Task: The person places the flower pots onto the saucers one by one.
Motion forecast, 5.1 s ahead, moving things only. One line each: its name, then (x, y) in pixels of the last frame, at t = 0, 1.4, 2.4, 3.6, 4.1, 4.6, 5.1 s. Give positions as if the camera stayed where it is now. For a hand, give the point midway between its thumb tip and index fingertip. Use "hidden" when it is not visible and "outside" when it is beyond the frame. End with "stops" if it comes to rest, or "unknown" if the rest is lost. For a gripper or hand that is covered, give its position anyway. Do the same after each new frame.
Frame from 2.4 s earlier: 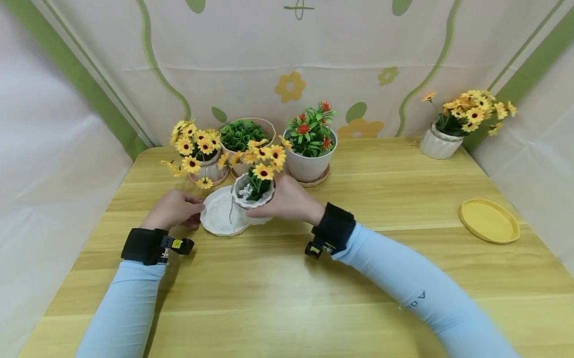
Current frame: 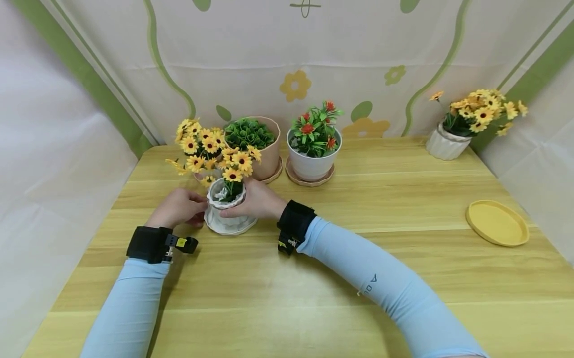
yellow saucer: (498, 223) (498, 223) (498, 223) (475, 218) (417, 195) (349, 198) (312, 203)
right hand: (223, 193) (295, 199) (466, 184) (492, 206) (434, 189) (366, 190) (328, 196)

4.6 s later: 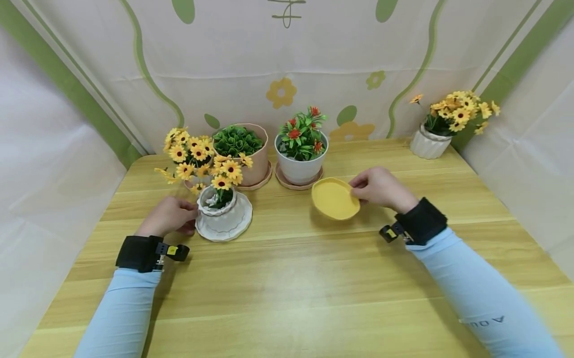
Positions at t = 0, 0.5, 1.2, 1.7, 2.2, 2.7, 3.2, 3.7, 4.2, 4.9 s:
yellow saucer: (335, 199) (300, 205) (293, 212) (282, 214) stops
right hand: (353, 191) (317, 197) (309, 203) (297, 205) (297, 205) (296, 205) (296, 205) (297, 204) (301, 200) (330, 177)

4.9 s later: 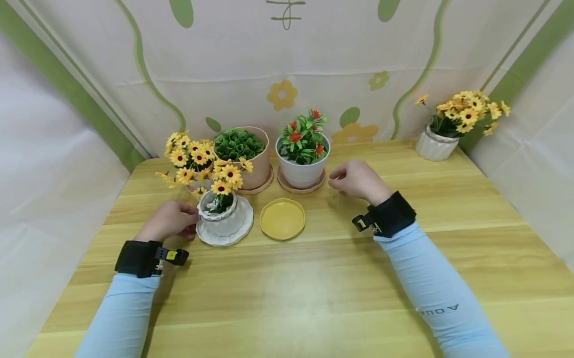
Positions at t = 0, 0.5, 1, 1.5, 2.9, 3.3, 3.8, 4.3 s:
white ribbed pot of yellow daisies: (445, 131) (445, 131) (445, 131) (445, 131) (445, 131) (444, 131) (440, 130) (425, 124)
right hand: (332, 180) (366, 164) (419, 146) (446, 142) (453, 129) (453, 130) (447, 125) (427, 119)

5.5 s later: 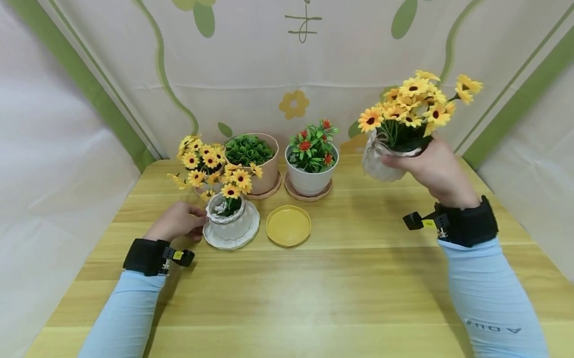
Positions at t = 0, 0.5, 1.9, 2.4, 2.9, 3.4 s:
white ribbed pot of yellow daisies: (398, 141) (373, 155) (291, 206) (286, 211) (284, 213) hidden
right hand: (389, 139) (364, 155) (285, 204) (280, 212) (279, 212) unknown

